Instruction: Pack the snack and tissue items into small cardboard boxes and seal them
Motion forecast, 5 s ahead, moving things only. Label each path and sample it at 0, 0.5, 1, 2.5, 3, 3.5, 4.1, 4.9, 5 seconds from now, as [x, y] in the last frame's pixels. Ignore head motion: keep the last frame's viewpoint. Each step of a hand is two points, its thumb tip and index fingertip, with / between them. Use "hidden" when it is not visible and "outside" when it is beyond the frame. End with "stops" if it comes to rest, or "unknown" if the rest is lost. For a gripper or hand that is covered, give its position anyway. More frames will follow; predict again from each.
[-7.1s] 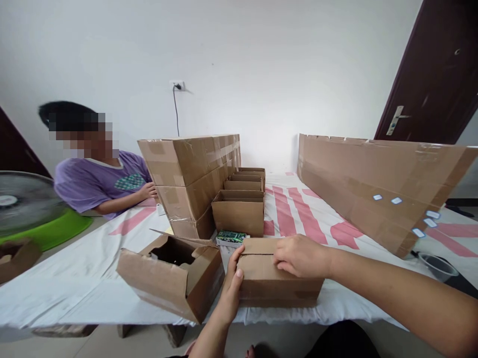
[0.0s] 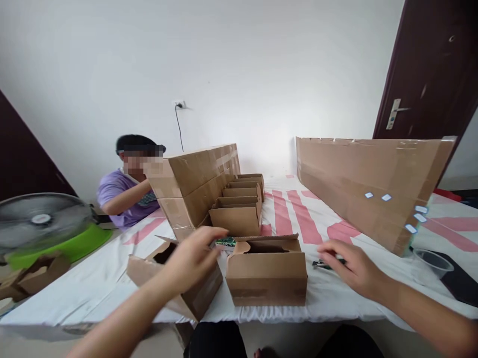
small cardboard box: [267, 271] [274, 280] [276, 280] [256, 255] [256, 255] [256, 255] [253, 237] [248, 230] [247, 226]
pink and teal wet tissue pack: hidden hidden hidden [253, 198] [250, 200] [303, 233] [290, 271] stops
left hand: [216, 243]/[220, 233] [251, 299]/[251, 306] [255, 284]/[258, 287] [255, 191]/[244, 181] [250, 199]/[240, 191] [270, 257]/[263, 234] [256, 263]/[252, 262] [255, 248]/[255, 247] [253, 246]/[254, 245]

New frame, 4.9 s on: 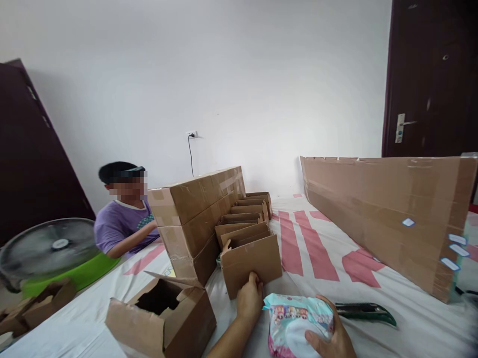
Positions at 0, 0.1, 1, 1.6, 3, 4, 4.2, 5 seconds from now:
small cardboard box: [251, 261] [250, 257] [241, 229] stops
small cardboard box with taped flaps: [161, 320] [161, 320] [161, 320] [161, 320] [161, 320] [188, 321] [208, 316] [262, 306]
pink and teal wet tissue pack: [299, 324] [299, 323] [250, 288] [236, 274] [241, 256] stops
right hand: [310, 330]/[316, 296] [311, 330]/[317, 296] [257, 288]/[268, 265] [252, 291]/[260, 271] [253, 299]/[252, 299] [254, 300]/[252, 303] [253, 301]/[249, 298] [281, 341]/[269, 294]

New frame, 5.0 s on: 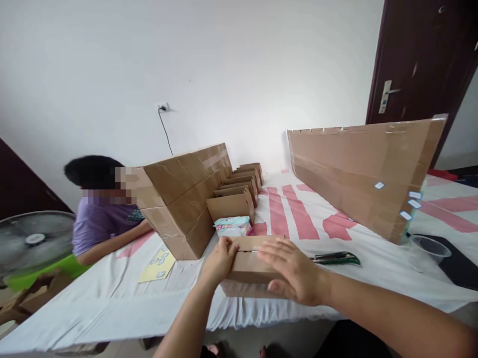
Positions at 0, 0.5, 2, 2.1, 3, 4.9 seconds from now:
green utility knife: [336, 259] [336, 259] [276, 247] [288, 246] hidden [348, 271]
left hand: [234, 243]/[231, 246] [229, 244]/[232, 246] [223, 250]/[231, 244] unknown
right hand: [268, 286]/[257, 255] [282, 285]/[275, 247] [284, 239]/[277, 243] [306, 238]/[294, 243] [276, 250]/[266, 242] unknown

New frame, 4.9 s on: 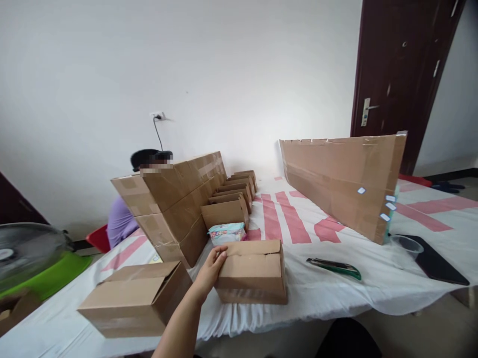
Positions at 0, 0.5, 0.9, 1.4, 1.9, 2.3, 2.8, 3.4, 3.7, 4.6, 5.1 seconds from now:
small cardboard box with taped flaps: [252, 271] [252, 270] [277, 283] [287, 301] [284, 282] [283, 262] [282, 259] stops
small blue-edged white sticker: hidden hidden hidden [205, 308] [205, 308] [205, 308] [194, 295] [183, 297] [181, 297] [178, 294] [182, 287]
left hand: [227, 251]/[227, 248] [218, 257]/[215, 253] [241, 328]/[245, 323] [267, 356]/[277, 348] [254, 334]/[259, 323] [251, 283]/[245, 269] [247, 272]/[245, 276] [242, 275]/[240, 281] [242, 277]/[238, 278] [242, 279]/[234, 274] [246, 277]/[236, 266]

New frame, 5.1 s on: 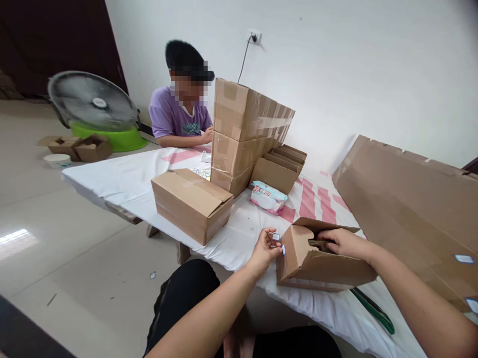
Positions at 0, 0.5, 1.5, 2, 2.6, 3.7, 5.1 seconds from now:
small cardboard box with taped flaps: [323, 257] [323, 257] [320, 255] [313, 239] stops
small blue-edged white sticker: [276, 237] [275, 236] [254, 234] [294, 264] [337, 295] [324, 289] [315, 299]
small blue-edged white sticker: [284, 250] [283, 250] [267, 241] [277, 271] [308, 307] [306, 297] [308, 298]
left hand: [284, 250]/[274, 232] [285, 248]/[275, 232] [268, 241]/[257, 226] [278, 271]/[269, 245] [308, 299]/[299, 274] [308, 296]/[299, 280] [302, 300]/[313, 300]
right hand: [328, 246]/[317, 248] [327, 246]/[314, 246] [324, 240]/[313, 240] [315, 218]/[311, 220] [335, 271]/[334, 274] [332, 298]/[329, 295] [308, 300]/[308, 306]

